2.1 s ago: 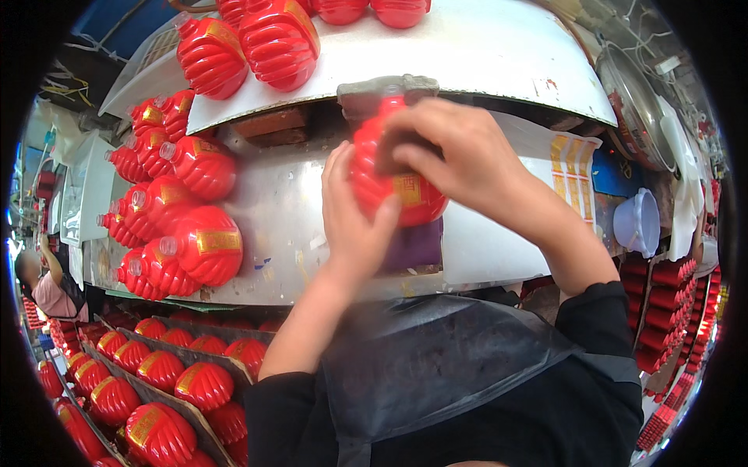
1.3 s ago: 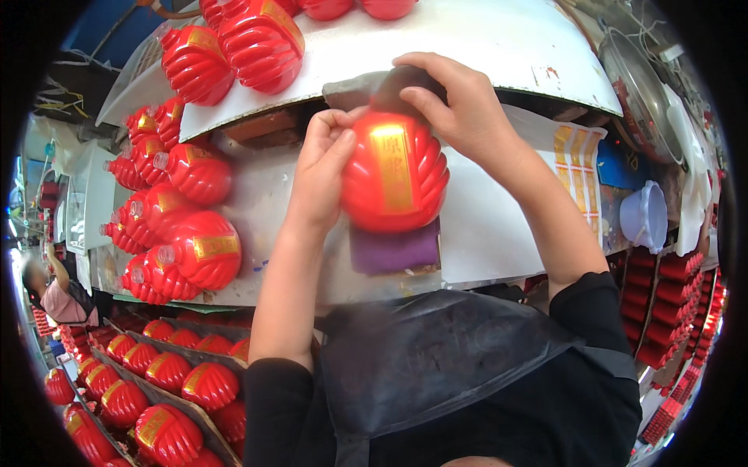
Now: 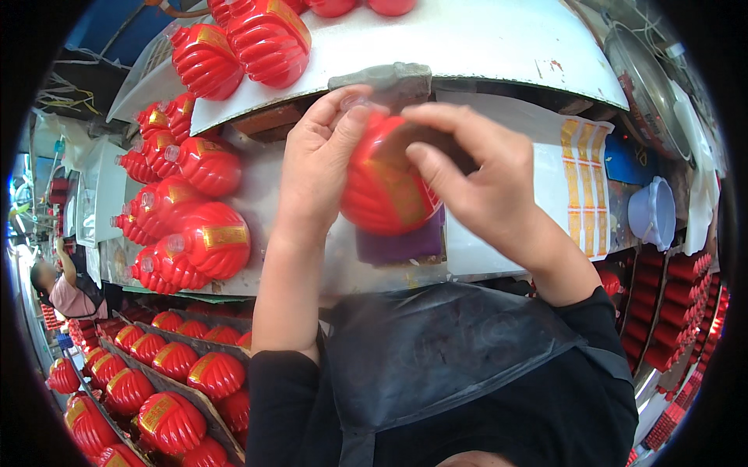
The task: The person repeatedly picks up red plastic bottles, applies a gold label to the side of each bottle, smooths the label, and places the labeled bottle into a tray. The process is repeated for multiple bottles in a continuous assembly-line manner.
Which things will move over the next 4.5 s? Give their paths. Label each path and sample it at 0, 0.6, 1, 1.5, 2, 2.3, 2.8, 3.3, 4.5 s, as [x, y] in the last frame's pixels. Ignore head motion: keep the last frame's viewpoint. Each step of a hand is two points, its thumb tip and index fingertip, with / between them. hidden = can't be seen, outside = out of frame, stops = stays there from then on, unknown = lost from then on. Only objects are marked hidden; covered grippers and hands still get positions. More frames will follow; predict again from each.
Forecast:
red ribbed bottle: [389, 175] [403, 182] [442, 8] outside outside outside stops
red ribbed bottle: hidden hidden hidden [544, 345] [539, 344] [538, 343] [583, 331] [684, 118] [664, 91]
flat brown scraper: [430, 147] [466, 138] [623, 236] [572, 332] hidden hidden hidden [688, 167] [674, 127]
left hand: [362, 104]/[369, 91] [393, 138]/[384, 110] outside outside outside [412, 14]/[415, 1] [415, 53]/[419, 39] [419, 165]/[426, 146] [365, 202]/[370, 182]
right hand: [416, 143]/[409, 109] [471, 133]/[468, 111] [631, 204]/[619, 214] [584, 320]/[594, 325] [547, 334]/[548, 344] [544, 346]/[545, 351] [596, 330]/[598, 332] [696, 147]/[692, 149] [679, 107]/[677, 117]

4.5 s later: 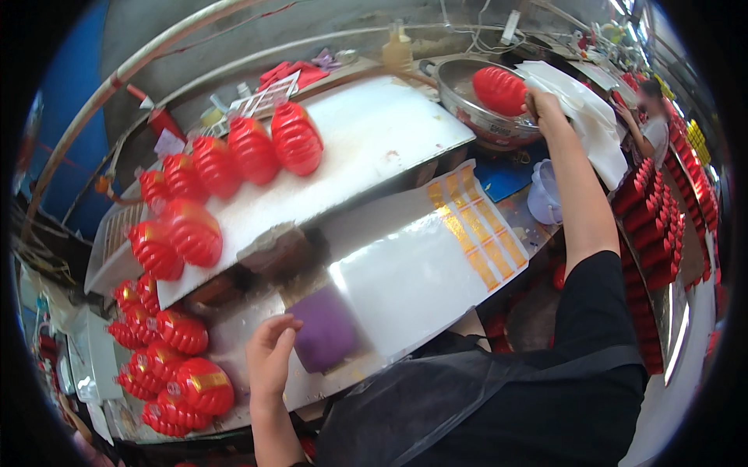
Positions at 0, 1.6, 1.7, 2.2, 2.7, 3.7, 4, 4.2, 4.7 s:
red ribbed bottle: [500, 90] [296, 293] [295, 291] [295, 290] [296, 292] [279, 297] [284, 296] [289, 295] [292, 296]
flat brown scraper: [532, 107] hidden hidden [479, 339] [371, 292] [343, 315] [344, 308] [364, 306] [363, 325]
gold label with red characters: [436, 195] [433, 267] [433, 270] [451, 294] [314, 253] [289, 293] [295, 291] stops
left hand: [293, 331]/[292, 315] [278, 297]/[255, 274] [277, 294]/[256, 273] [292, 296]/[262, 271] [303, 299]/[265, 276] [297, 303]/[270, 267] [308, 299]/[280, 262] [299, 302]/[267, 265] [297, 306]/[265, 272]
right hand: [527, 85]/[529, 97] [454, 306]/[442, 282] [452, 298]/[440, 275] [465, 316]/[460, 311] [331, 260]/[325, 259] [312, 293]/[296, 266] [305, 283]/[291, 254] [314, 281]/[305, 249] [314, 302]/[305, 247]

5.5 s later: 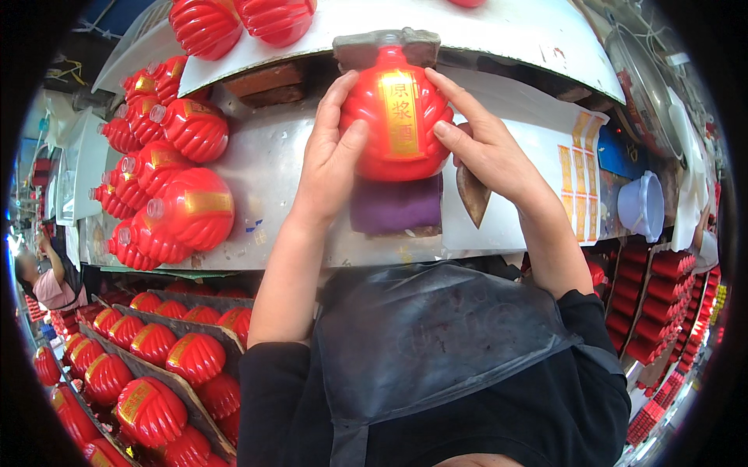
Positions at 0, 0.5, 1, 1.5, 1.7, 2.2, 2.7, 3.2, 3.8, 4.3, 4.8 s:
flat brown scraper: [472, 191] [460, 200] [473, 175] [463, 172] [469, 166] [407, 84] [430, 150] [447, 184] [441, 104] [388, 193] [394, 72]
left hand: [364, 122]/[355, 76] [392, 138]/[359, 81] [389, 131]/[352, 65] [402, 129]/[387, 70] [400, 129]/[389, 69] [387, 120]/[353, 62] [384, 123]/[349, 77] [384, 136]/[347, 94] [405, 150]/[352, 97] [325, 132]/[346, 94] [316, 128]/[339, 93]
right hand: [434, 126]/[430, 74] [415, 142]/[431, 72] [437, 115]/[435, 62] [425, 119]/[415, 74] [427, 89]/[420, 60] [421, 84]/[407, 72] [443, 172]/[440, 175] [429, 140]/[451, 104] [444, 107]/[442, 77] [418, 211]/[405, 205] [395, 71]/[376, 56]

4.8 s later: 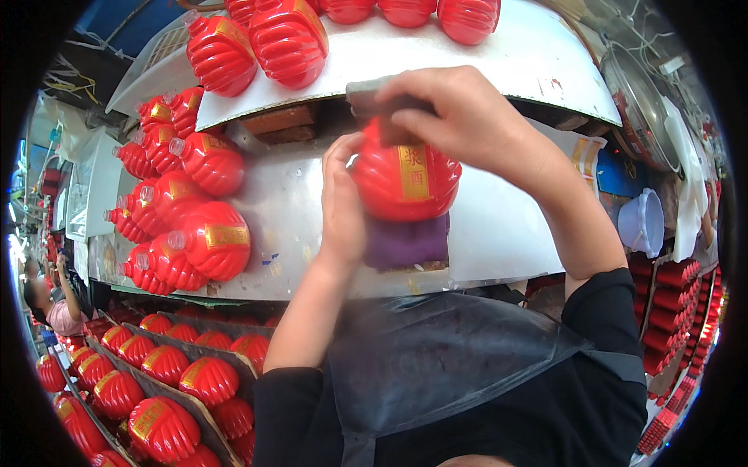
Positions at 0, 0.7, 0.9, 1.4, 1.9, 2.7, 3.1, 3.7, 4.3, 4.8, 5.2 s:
red ribbed bottle: [404, 166] [404, 171] [402, 180] [407, 186] [396, 177] [398, 183] [382, 172] [396, 179] [324, 180] [236, 175] [245, 177]
flat brown scraper: [403, 119] [438, 139] [422, 118] [431, 142] [410, 212] [437, 137] [393, 238] [447, 126] [556, 170] [581, 345] [589, 349]
gold label with red characters: [413, 166] [408, 173] [407, 184] [413, 200] [391, 169] [398, 191] [386, 173] [415, 180] [338, 179] [249, 167] [264, 170]
left hand: [332, 171]/[351, 135] [373, 124]/[383, 108] [402, 174]/[377, 108] [422, 191]/[385, 103] [382, 111]/[375, 95] [375, 103]/[383, 98] [339, 99]/[348, 103] [369, 122]/[363, 113] [273, 157]/[268, 142] [203, 151]/[192, 146] [198, 122]/[186, 110]
right hand: [404, 119]/[387, 103] [441, 146]/[439, 114] [433, 120]/[425, 86] [434, 143]/[417, 101] [435, 219]/[426, 216] [442, 129]/[435, 102] [416, 246]/[410, 243] [445, 124]/[446, 103] [572, 158]/[564, 138] [594, 333]/[596, 335] [562, 339]/[566, 344]

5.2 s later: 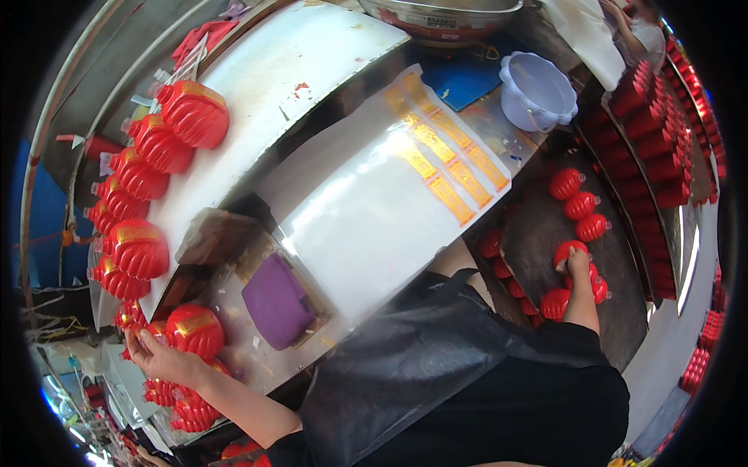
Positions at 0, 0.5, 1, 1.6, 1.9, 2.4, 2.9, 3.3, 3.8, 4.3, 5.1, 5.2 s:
red ribbed bottle: [569, 255] [568, 255] [579, 227] outside outside outside outside [273, 296] [260, 269] stops
flat brown scraper: [593, 244] [605, 243] [618, 241] hidden hidden hidden hidden [311, 259] [322, 277] [450, 220] [396, 247] [387, 251]
gold label with red characters: [417, 160] [417, 160] [417, 160] [417, 160] [417, 160] [417, 160] [417, 160] [417, 160] [417, 160] [416, 154] [414, 224] [423, 227]
left hand: [137, 332]/[129, 327] [158, 323]/[146, 315] [186, 292]/[177, 282] [249, 318]/[241, 311] [248, 322]/[242, 313] [250, 336]/[245, 325] [263, 324]/[243, 310] [321, 305]/[245, 289] [238, 290]/[212, 259] [256, 295]/[210, 275] [247, 293]/[211, 275] [250, 293]/[213, 273]
right hand: [569, 246]/[579, 246] [578, 243]/[582, 249] [614, 203]/[617, 210] outside outside outside outside [232, 253]/[253, 240] [265, 261]/[267, 227] [434, 180]/[435, 164] [436, 268]/[424, 247] [445, 263]/[432, 251]

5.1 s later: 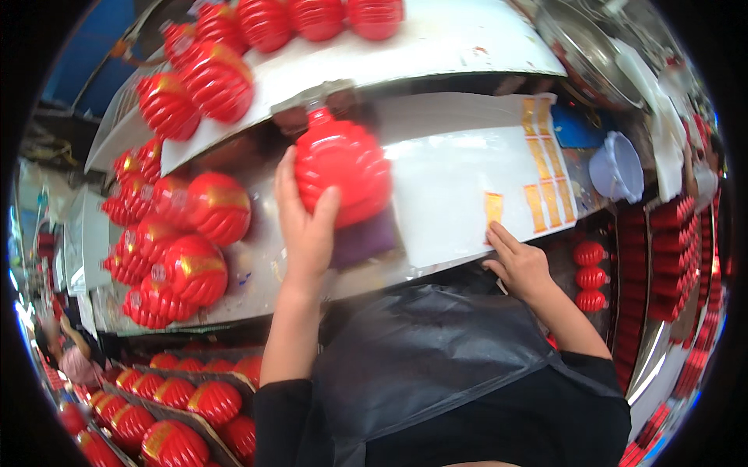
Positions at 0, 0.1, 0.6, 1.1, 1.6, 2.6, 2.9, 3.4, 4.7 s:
flat brown scraper: [499, 217] [495, 216] [467, 208] [432, 205] [396, 203] [413, 224] [413, 224] [412, 224] [378, 174]
gold label with red characters: [494, 211] [499, 218] [396, 143] [317, 158] [318, 162] [326, 169] stops
left hand: [333, 188]/[291, 151] [338, 189]/[294, 150] [334, 185]/[295, 146] [330, 147]/[311, 125] [349, 181]/[329, 130] [338, 178]/[304, 136] [339, 179]/[302, 137] [336, 181]/[302, 138] [319, 178]/[302, 140]
right hand: [490, 259]/[491, 235] [499, 258]/[497, 242] [434, 148]/[422, 148] [386, 215]/[365, 196] [356, 160]/[343, 125] [360, 185]/[363, 119] [359, 186]/[364, 122] [360, 181]/[361, 123] [383, 202]/[375, 192]

